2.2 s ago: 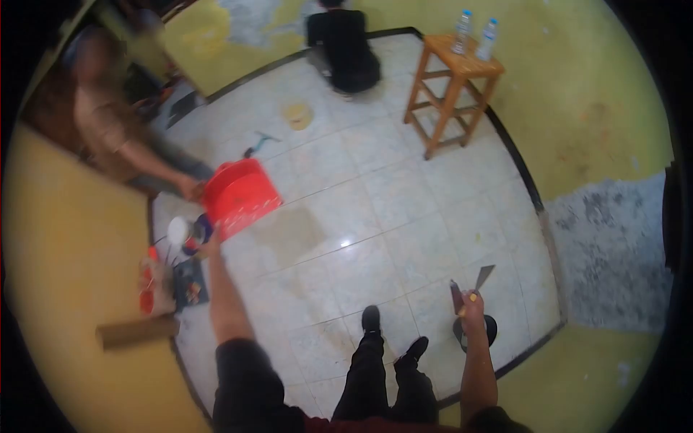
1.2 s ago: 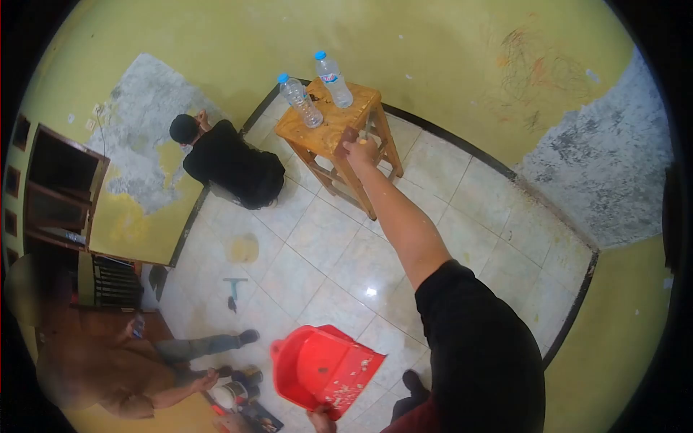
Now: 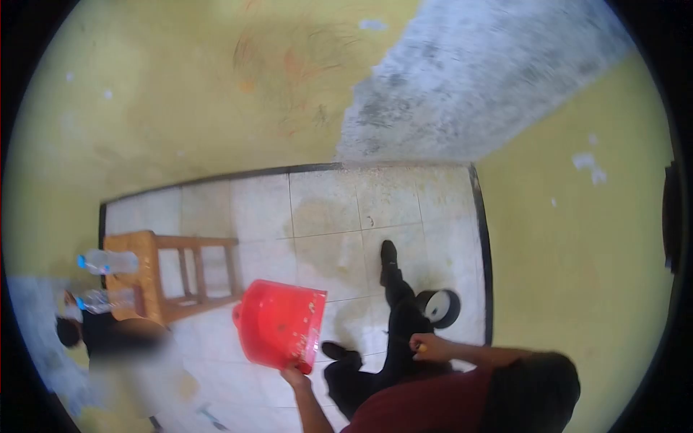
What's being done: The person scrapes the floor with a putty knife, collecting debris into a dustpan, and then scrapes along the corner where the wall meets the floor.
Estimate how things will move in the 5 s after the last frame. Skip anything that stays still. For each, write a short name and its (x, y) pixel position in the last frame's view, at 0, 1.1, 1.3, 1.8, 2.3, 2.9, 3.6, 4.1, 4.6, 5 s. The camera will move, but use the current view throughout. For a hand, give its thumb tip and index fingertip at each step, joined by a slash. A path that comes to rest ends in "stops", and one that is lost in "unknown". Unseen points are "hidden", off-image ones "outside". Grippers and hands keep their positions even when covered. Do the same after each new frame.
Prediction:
red plastic dustpan: (280, 324) (310, 222) (309, 222) (305, 234) (306, 234) (325, 213) (361, 203) (344, 198) (333, 209) (324, 227)
putty knife with yellow handle: (409, 344) (380, 174) (364, 178) (388, 181) (343, 203) (340, 185) (386, 189) (407, 219) (418, 201) (343, 224)
left hand: (297, 363)/(288, 351) (317, 246)/(308, 246) (319, 246)/(311, 246) (317, 257)/(311, 258) (319, 258)/(313, 259) (335, 235)/(332, 235) (366, 225)/(361, 226) (348, 227)/(346, 226) (334, 237)/(332, 236) (323, 253)/(322, 252)
right hand: (413, 359)/(413, 348) (390, 176)/(382, 174) (376, 183)/(366, 178) (398, 185)/(390, 182) (351, 207)/(347, 206) (349, 189)/(347, 188) (395, 193)/(390, 190) (414, 224)/(408, 220) (425, 206)/(419, 203) (349, 229)/(348, 230)

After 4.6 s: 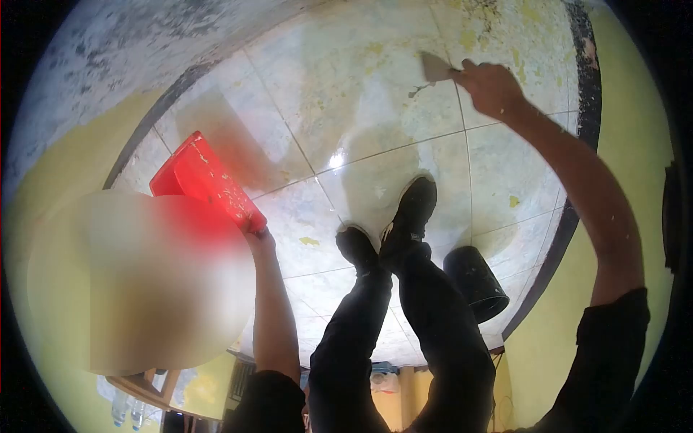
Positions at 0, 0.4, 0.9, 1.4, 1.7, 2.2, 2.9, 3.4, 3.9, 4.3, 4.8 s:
red plastic dustpan: (206, 184) (203, 243) (236, 174) (229, 154) (229, 154) (239, 150) (279, 145) (275, 149) (264, 145) (262, 147) (246, 157)
putty knife with yellow handle: (443, 70) (255, 178) (342, 114) (580, 194) (587, 102) outside hidden (593, 21) outside outside (461, 21)
left hand: (247, 218)/(243, 216) (239, 260)/(238, 258) (271, 205)/(260, 199) (264, 251)/(264, 236) (187, 217)/(170, 195) (191, 176)/(187, 154) (225, 176)/(220, 140) (220, 186)/(218, 145) (217, 184)/(217, 149) (216, 185)/(213, 148) (209, 191)/(206, 158)
right hand: (465, 88)/(444, 76) (270, 184)/(271, 182) (367, 128)/(353, 119) (570, 230)/(574, 205) (583, 123)/(586, 106) (571, 6)/(567, 4) (604, 35)/(600, 31) (594, 40)/(590, 38) (556, 26)/(546, 5) (523, 17)/outside (484, 47)/(472, 30)

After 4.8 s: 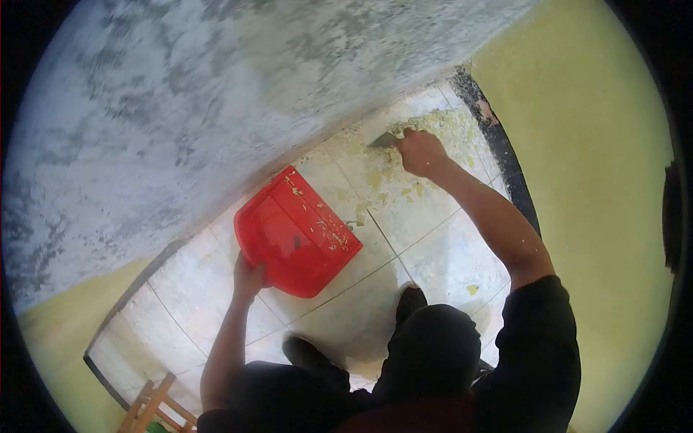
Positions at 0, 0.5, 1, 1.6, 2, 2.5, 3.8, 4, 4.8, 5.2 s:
red plastic dustpan: (296, 234) (301, 235) (286, 243) (288, 243) (339, 215) (354, 203) stops
putty knife with yellow handle: (389, 142) (349, 141) (327, 195) (378, 216) (474, 97) (483, 124) (477, 101) (473, 107) (435, 132) (414, 127)
left hand: (263, 264)/(259, 243) (271, 260)/(266, 242) (246, 265)/(243, 247) (250, 268)/(247, 252) (292, 237)/(289, 221) (307, 225)/(304, 208) (310, 220)/(306, 201) stops
right hand: (402, 151)/(395, 144) (368, 157)/(365, 151) (354, 198)/(345, 192) (403, 216)/(392, 217) (479, 110)/(475, 107) (487, 132)/(486, 129) (487, 104)/(484, 97) (479, 107)/(476, 102) (443, 146)/(440, 144) (428, 148)/(415, 133)

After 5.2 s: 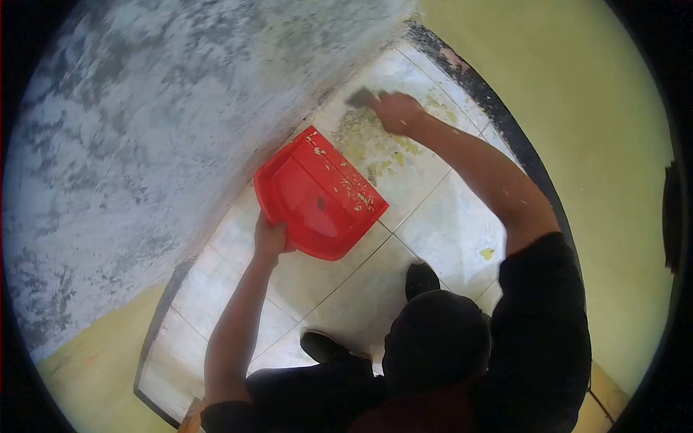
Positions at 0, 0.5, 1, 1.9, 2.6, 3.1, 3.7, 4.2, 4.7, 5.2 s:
putty knife with yellow handle: (366, 99) (359, 132) (379, 113) (418, 95) (354, 110) (427, 114) (393, 108) (367, 160) (407, 157) (365, 167)
left hand: (285, 222)/(279, 204) (282, 227)/(275, 207) (281, 214)/(276, 197) (280, 209)/(275, 188) (282, 210)/(277, 194) (270, 219)/(264, 201) (270, 220)/(268, 205) (269, 223)/(267, 209) (274, 219)/(271, 207) (284, 216)/(279, 204)
right hand: (388, 115)/(370, 103) (386, 146)/(372, 135) (394, 131)/(390, 122) (424, 108)/(425, 108) (360, 126)/(363, 121) (430, 119)/(433, 118) (404, 112)/(410, 110) (383, 172)/(387, 171) (422, 159)/(427, 160) (367, 189)/(369, 188)

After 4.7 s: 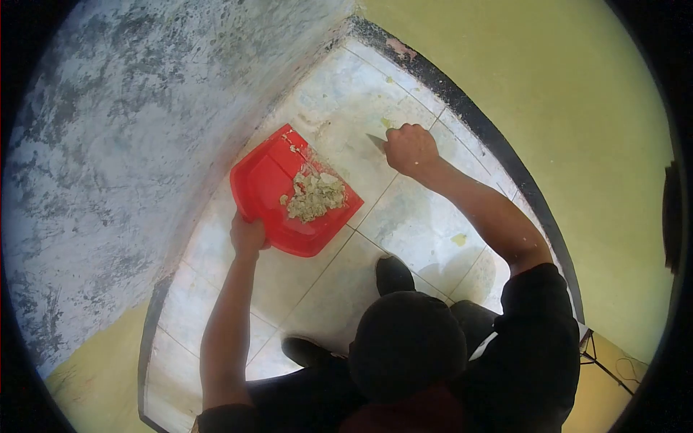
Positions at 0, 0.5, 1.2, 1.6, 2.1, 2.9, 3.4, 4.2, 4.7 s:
red plastic dustpan: (293, 192) (293, 185) (272, 206) (273, 212) (271, 223) (265, 240) (265, 236) (259, 234) (336, 217)
putty knife with yellow handle: (381, 144) (344, 158) (295, 176) (330, 179) (339, 160) (323, 153) (394, 145) (269, 242) (480, 233)
left hand: (260, 217)/(255, 207) (270, 213)/(263, 203) (250, 228)/(246, 222) (246, 235)/(242, 224) (240, 252)/(234, 240) (241, 263)/(236, 259) (234, 262)/(232, 255) (237, 261)/(237, 255) (285, 226)/(286, 215)
right hand: (395, 144)/(399, 145) (348, 177)/(349, 176) (316, 182)/(317, 182) (329, 202)/(331, 201) (324, 185)/(325, 184) (338, 161)/(341, 159) (387, 160)/(387, 159) (281, 253)/(283, 249) (488, 238)/(490, 237)

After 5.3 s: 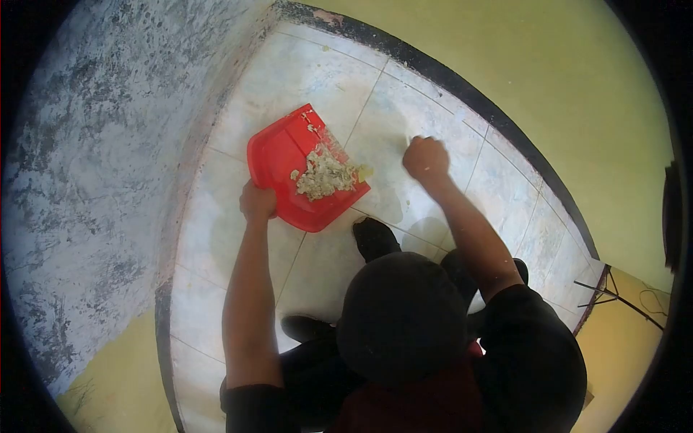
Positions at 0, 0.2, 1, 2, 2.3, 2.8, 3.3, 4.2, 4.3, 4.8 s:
red plastic dustpan: (304, 169) (302, 170) (352, 128) stops
putty knife with yellow handle: (409, 144) (348, 158) (389, 60) hidden hidden hidden hidden hidden hidden hidden
right hand: (413, 151)/(417, 151) (361, 170)/(365, 169) (420, 94)/(402, 78) unknown

